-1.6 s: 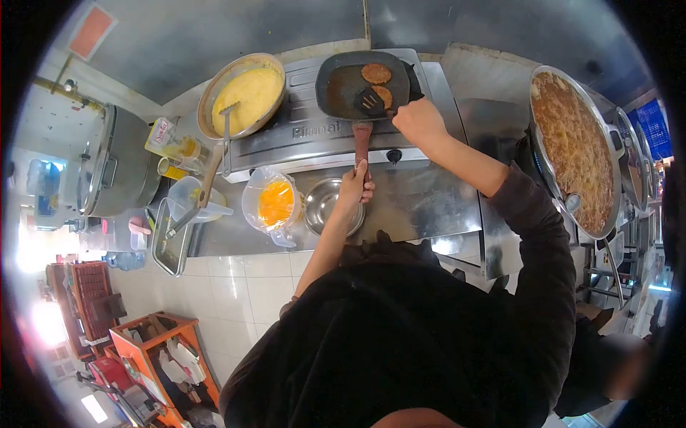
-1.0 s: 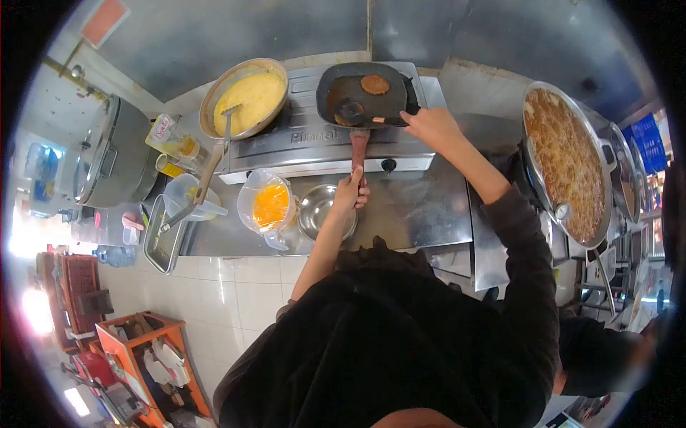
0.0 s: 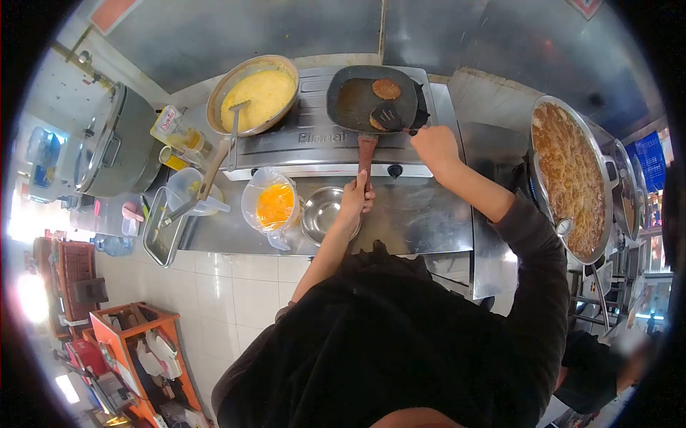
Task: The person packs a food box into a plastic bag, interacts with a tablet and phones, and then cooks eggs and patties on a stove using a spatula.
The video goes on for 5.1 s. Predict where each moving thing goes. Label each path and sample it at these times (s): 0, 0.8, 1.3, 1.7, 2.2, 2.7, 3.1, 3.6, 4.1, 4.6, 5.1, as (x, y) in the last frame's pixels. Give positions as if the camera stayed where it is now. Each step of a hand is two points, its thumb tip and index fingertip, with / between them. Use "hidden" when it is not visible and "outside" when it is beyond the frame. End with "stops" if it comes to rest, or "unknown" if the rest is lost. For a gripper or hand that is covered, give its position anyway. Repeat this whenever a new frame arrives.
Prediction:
black slotted spatula with copper neck: (408, 131) (403, 128) (413, 113) (399, 83) (404, 89) (406, 98) (388, 113) stops
grey slotted spatula: (236, 126) (236, 126) (236, 126) (236, 126) (236, 126) (236, 126) (236, 126) (236, 126) (239, 109) (247, 128) (236, 109)
round brown patty: (379, 120) (387, 105) stops
left hand: (363, 170)/(368, 188) (369, 166)/(371, 186) (364, 157)/(363, 176) (361, 158)/(361, 177) (358, 161)/(355, 171) (360, 186)/(341, 175) (343, 218)/(327, 206) (218, 216)/(213, 204) (209, 188)/(196, 169) (214, 182)/(203, 168) (213, 182)/(204, 167)
right hand: (427, 145)/(424, 146) (414, 137)/(418, 142) (429, 118)/(428, 120) (410, 95)/(410, 95) (414, 106)/(420, 101) (421, 113)/(416, 121) (403, 129)/(405, 135) (290, 134)/(305, 115) (244, 125)/(235, 97) (240, 152)/(245, 140) (236, 129)/(237, 116)

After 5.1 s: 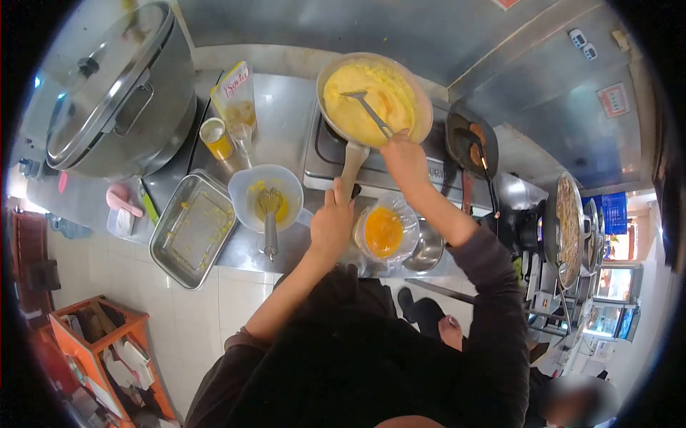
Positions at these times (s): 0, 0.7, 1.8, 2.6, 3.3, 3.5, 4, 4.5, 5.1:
grey slotted spatula: (374, 116) (406, 155) (423, 152) (376, 111) (425, 159) (400, 152) (377, 112) (411, 153) (380, 106)
right hand: (401, 151)/(403, 136) (454, 181)/(453, 180) (438, 190)/(436, 188) (387, 147)/(386, 143) (449, 172)/(459, 172) (409, 187)/(409, 186) (390, 142)/(389, 143) (444, 178)/(449, 179) (380, 145)/(392, 127)

